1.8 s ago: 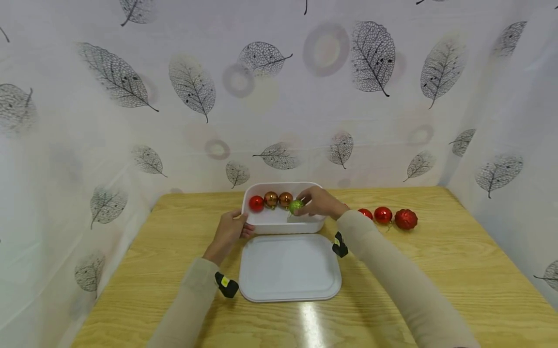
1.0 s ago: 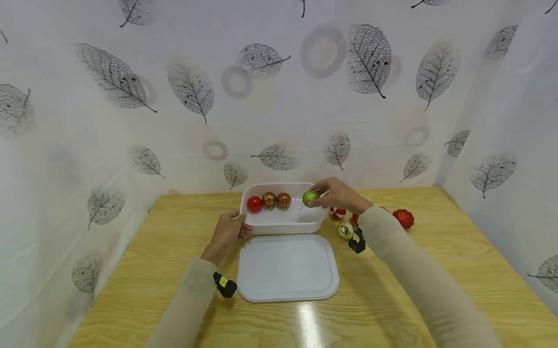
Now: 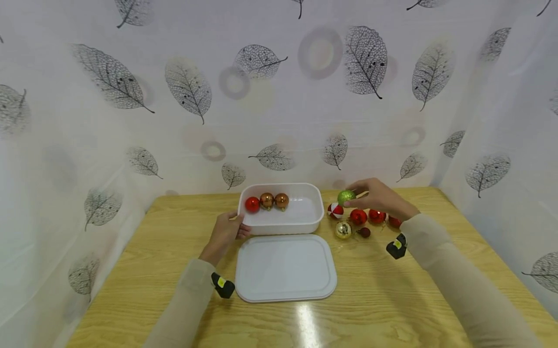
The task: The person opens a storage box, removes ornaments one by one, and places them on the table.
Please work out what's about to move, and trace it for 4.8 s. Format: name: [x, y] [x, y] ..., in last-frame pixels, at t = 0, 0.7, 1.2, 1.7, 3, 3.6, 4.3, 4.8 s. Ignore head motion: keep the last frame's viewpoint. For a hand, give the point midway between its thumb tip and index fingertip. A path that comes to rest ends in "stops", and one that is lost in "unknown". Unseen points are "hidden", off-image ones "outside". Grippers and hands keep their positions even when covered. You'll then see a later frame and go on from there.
green glitter ball ornament: [346, 198] [375, 211] [384, 222] [385, 230] [383, 235] stops
right hand: [345, 198] [373, 210] [383, 221] [384, 230] [385, 227] [375, 201] [322, 196] [293, 205]

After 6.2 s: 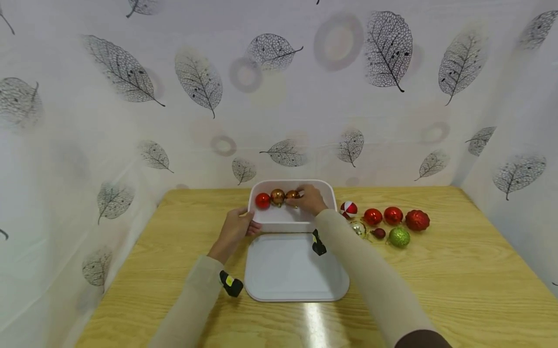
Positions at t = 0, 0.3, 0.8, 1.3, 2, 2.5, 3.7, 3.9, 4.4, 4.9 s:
shiny copper ball ornament: [292, 198] [292, 198] [295, 199] [298, 192] [304, 179] [328, 180] [400, 203] [412, 210] [420, 225] [422, 236]
right hand: [291, 196] [291, 197] [293, 198] [295, 192] [302, 180] [326, 180] [397, 202] [409, 207] [420, 225] [422, 234]

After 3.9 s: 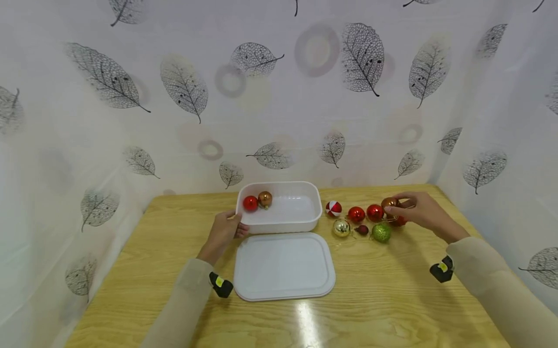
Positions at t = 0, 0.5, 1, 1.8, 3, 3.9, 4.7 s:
shiny copper ball ornament: [390, 206] [398, 219] [401, 230] [400, 235] stops
right hand: [387, 204] [398, 220] [401, 229] [401, 232] [359, 198] [289, 200] [270, 200]

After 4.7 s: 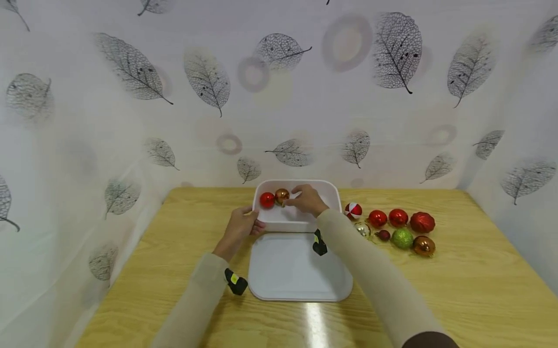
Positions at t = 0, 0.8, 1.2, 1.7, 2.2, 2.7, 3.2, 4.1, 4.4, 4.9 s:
shiny copper ball ornament: [282, 196] [282, 196] [282, 196] [287, 196] [293, 188] [306, 184] [327, 178] [365, 201] [374, 217] [380, 238]
right hand: [288, 198] [282, 196] [283, 196] [287, 197] [294, 188] [306, 183] [328, 177] [366, 201] [375, 216] [380, 240]

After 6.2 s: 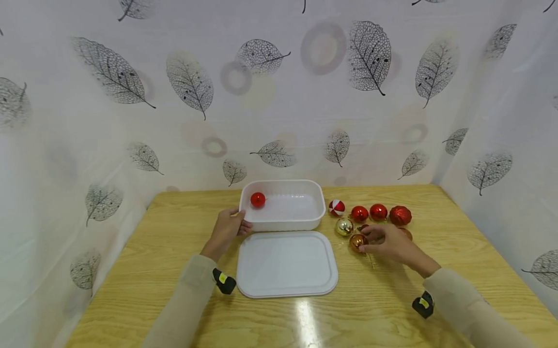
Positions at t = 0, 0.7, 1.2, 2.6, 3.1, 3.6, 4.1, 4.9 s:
shiny red ball ornament: [257, 200] [257, 200] [257, 200] [257, 200] [254, 200] [252, 203] [259, 201] [278, 189]
right hand: [360, 242] [352, 227] [316, 209] [262, 201] [257, 201] [252, 203] [259, 202] [277, 189]

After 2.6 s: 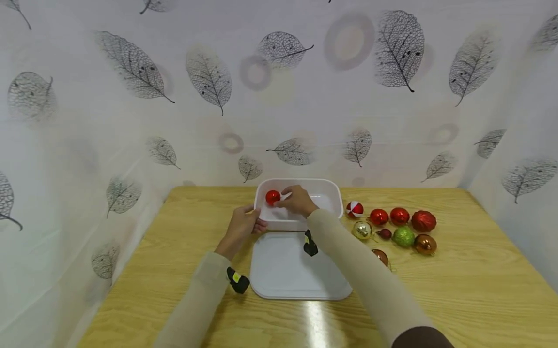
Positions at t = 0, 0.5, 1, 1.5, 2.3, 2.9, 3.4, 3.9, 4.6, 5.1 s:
shiny red ball ornament: [273, 197] [270, 199] [267, 201] [275, 200] [295, 188] [316, 183] [337, 188] [367, 198] [401, 229] [406, 253]
right hand: [278, 200] [272, 199] [267, 201] [275, 200] [294, 188] [315, 184] [337, 189] [365, 198] [400, 229] [404, 254]

